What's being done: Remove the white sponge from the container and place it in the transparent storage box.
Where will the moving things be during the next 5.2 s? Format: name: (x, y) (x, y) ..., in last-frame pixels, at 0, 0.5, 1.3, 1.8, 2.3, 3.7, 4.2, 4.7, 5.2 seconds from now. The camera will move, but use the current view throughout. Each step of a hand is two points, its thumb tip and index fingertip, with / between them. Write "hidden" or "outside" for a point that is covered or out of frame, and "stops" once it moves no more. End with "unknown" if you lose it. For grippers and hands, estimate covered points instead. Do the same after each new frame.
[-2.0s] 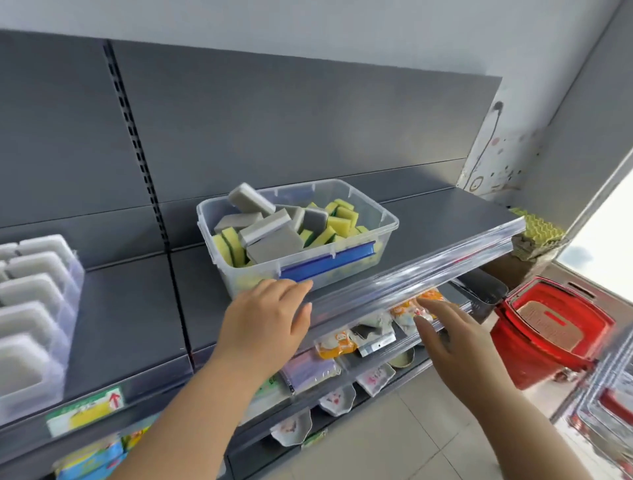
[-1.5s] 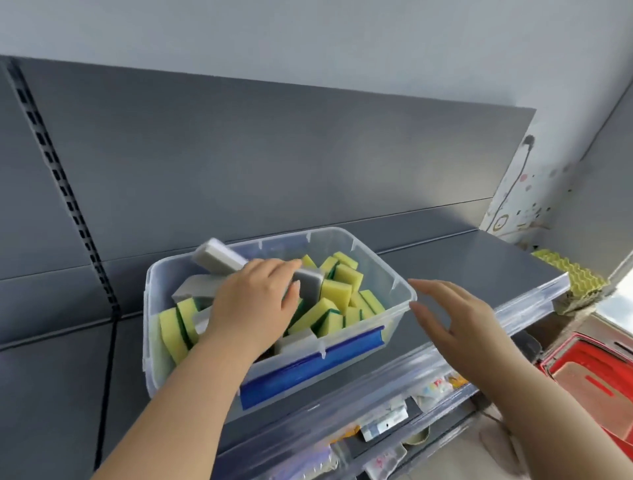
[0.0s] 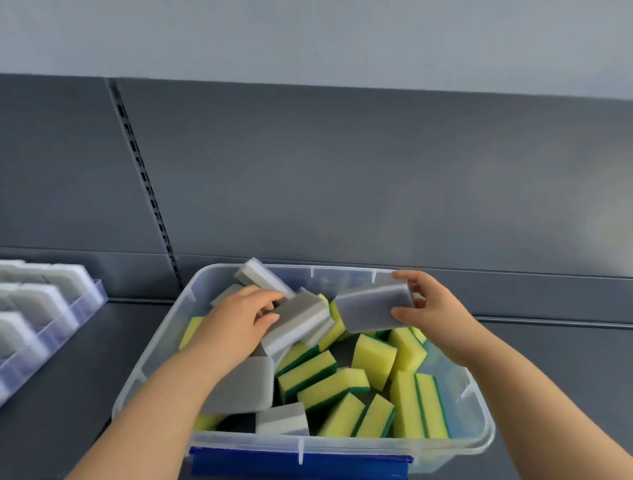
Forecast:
white-grey sponge: (374, 308) (377, 327) (369, 303) (358, 285) (357, 294) (127, 469) outside outside outside
white-grey sponge: (294, 323) (309, 326) (283, 309) (311, 304) (311, 310) outside hidden outside outside
left hand: (279, 309)/(285, 287) (307, 333)/(305, 286) (287, 296)/(281, 256) (311, 279)/(313, 249) (316, 276)/(327, 260) outside outside outside outside
right hand: (394, 311)/(389, 274) (402, 349)/(371, 333) (379, 323)/(380, 298) (375, 297)/(370, 298) (364, 314)/(368, 296) outside/(140, 398) outside outside outside

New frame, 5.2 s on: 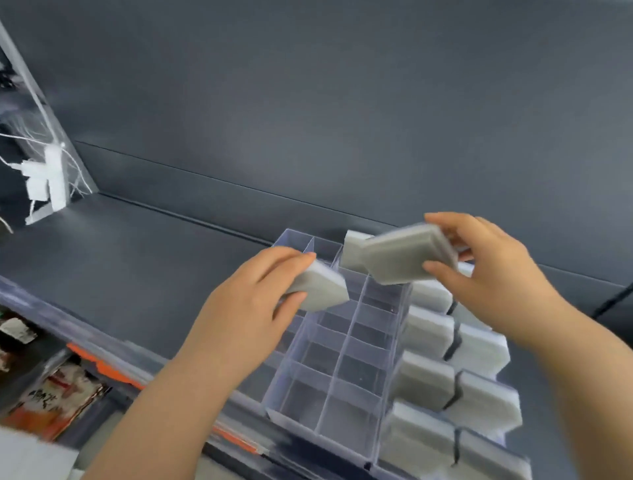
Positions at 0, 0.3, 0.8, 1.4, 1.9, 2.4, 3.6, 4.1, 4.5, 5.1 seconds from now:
white-grey sponge: (408, 254) (385, 260) (374, 274) (378, 286) (380, 284) (380, 285) (386, 282) stops
white-grey sponge: (318, 286) (294, 248) (301, 250) (318, 246) (347, 259) (349, 274) stops
left hand: (298, 290)/(309, 257) (275, 250)/(289, 222) (287, 250)/(299, 223) (306, 244)/(321, 217) (354, 245)/(374, 224) (352, 268)/(370, 252) (328, 312)/(350, 295) outside unknown
right hand: (426, 263)/(420, 217) (406, 262)/(393, 228) (409, 276)/(376, 241) (404, 282)/(370, 258) (399, 279)/(376, 255) (398, 283)/(383, 262) (370, 310)/(388, 274) unknown

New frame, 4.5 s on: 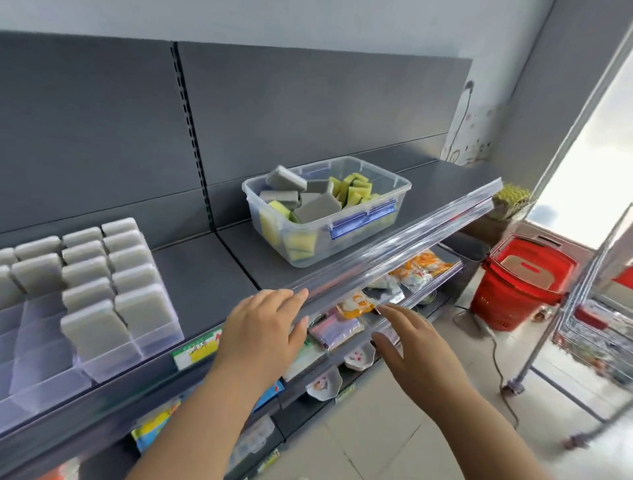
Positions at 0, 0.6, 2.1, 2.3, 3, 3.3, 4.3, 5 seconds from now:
white-grey sponge: (316, 209) (316, 209) (319, 224) (312, 198) (317, 182) (315, 187) (276, 197) (70, 360)
white-grey sponge: (318, 186) (318, 186) (332, 171) (344, 172) (352, 174) (349, 174) (324, 167) (152, 279)
left hand: (303, 319)/(301, 301) (309, 207)/(308, 203) (339, 204)/(331, 191) (325, 174)/(319, 166) (323, 167)/(318, 152) (319, 167)/(319, 154) (293, 191)/(284, 166) (75, 383)/(26, 332)
right hand: (371, 329)/(373, 297) (362, 209)/(362, 192) (342, 170)/(337, 164) (354, 165)/(350, 160) (352, 163)/(341, 155) (351, 162)/(342, 155) (330, 175)/(320, 155) (174, 282)/(138, 253)

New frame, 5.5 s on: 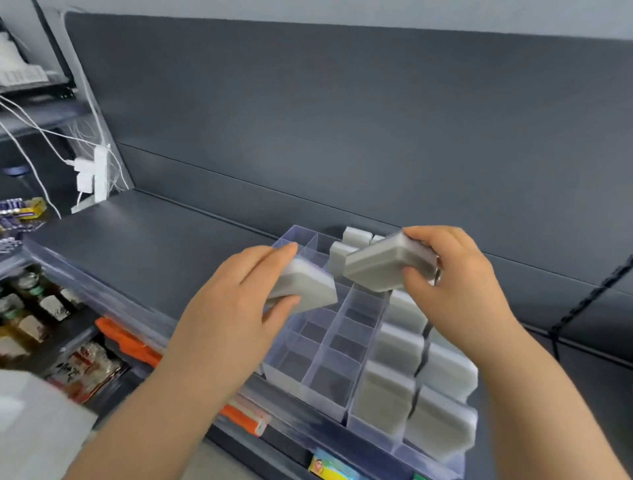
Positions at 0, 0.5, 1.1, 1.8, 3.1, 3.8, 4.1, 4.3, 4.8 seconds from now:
white-grey sponge: (305, 285) (307, 258) (314, 253) (319, 266) (335, 289) (330, 284) (330, 284) (330, 284) hidden
white-grey sponge: (390, 262) (370, 283) (366, 285) (362, 303) (361, 297) stops
left hand: (289, 299)/(289, 248) (288, 261)/(294, 224) (298, 251)/(305, 217) (302, 270)/(314, 234) (342, 277)/(356, 256) (295, 325)/(307, 305) (241, 454)/(269, 416) outside unknown
right hand: (411, 266)/(398, 230) (378, 276)/(372, 248) (370, 271)/(368, 248) (365, 293)/(359, 271) (361, 292)/(363, 278) (314, 321)/(343, 293) (261, 477)/(313, 431) outside unknown

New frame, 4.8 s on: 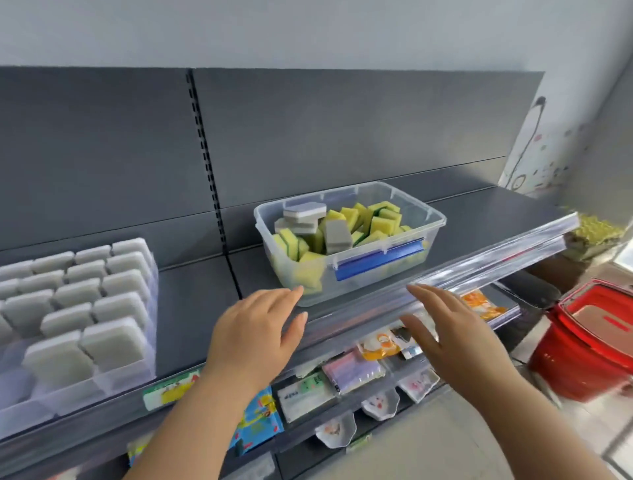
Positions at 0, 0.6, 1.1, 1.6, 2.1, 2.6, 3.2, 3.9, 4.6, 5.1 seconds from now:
white-grey sponge: (305, 211) (305, 211) (305, 211) (308, 208) (310, 210) (305, 212) (369, 200) (366, 193) (378, 190) (357, 201)
white-grey sponge: (337, 235) (337, 235) (337, 235) (337, 235) (337, 235) (337, 235) (343, 238) (348, 191) (357, 188) (335, 214)
left hand: (303, 313)/(299, 296) (326, 211)/(319, 206) (311, 206)/(303, 205) (313, 224)/(310, 221) (296, 211)/(304, 200) (308, 214)/(303, 200) (351, 241)/(336, 217) (353, 187)/(336, 173) (354, 205)/(360, 175) (335, 233)/(333, 200)
right hand: (404, 317)/(402, 279) (381, 210)/(378, 208) (321, 199)/(310, 190) (336, 206)/(325, 198) (358, 204)/(348, 199) (316, 220)/(305, 207) (374, 193)/(369, 182) (376, 193)/(376, 187) (385, 187)/(373, 171) (366, 210)/(363, 187)

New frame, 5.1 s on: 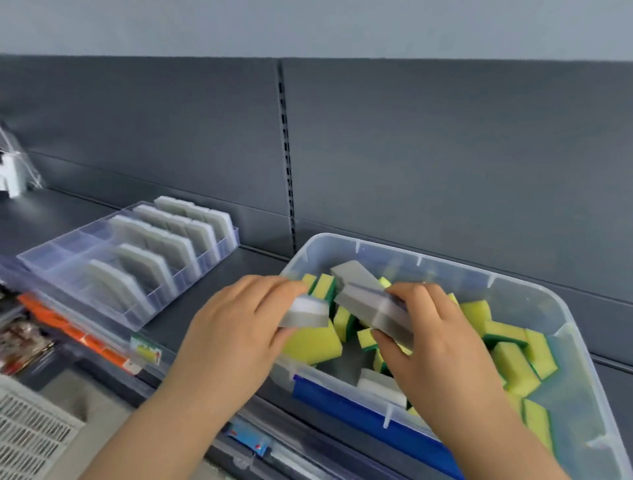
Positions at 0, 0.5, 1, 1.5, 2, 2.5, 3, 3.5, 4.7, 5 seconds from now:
white-grey sponge: (376, 312) (42, 380) (25, 249) (58, 206) (47, 203) (59, 210) (74, 218) (97, 236) (95, 242) (95, 242)
white-grey sponge: (303, 312) outside outside (15, 224) (50, 218) (69, 231) (81, 240) (76, 238) (48, 231) (40, 230)
left hand: (289, 337)/(303, 291) outside outside (21, 242)/(23, 214) (64, 236)/(74, 212) (87, 243)/(102, 225) (83, 261)/(101, 240) (78, 261)/(95, 241) (70, 230)/(95, 227) (45, 276)/(77, 270)
right hand: (375, 339)/(385, 300) (56, 402)/(55, 346) (43, 256)/(46, 216) (72, 215)/(71, 188) (61, 217)/(51, 184) (73, 224)/(68, 190) (85, 223)/(93, 199) (110, 240)/(111, 217) (87, 236)/(108, 218) (51, 283)/(91, 271)

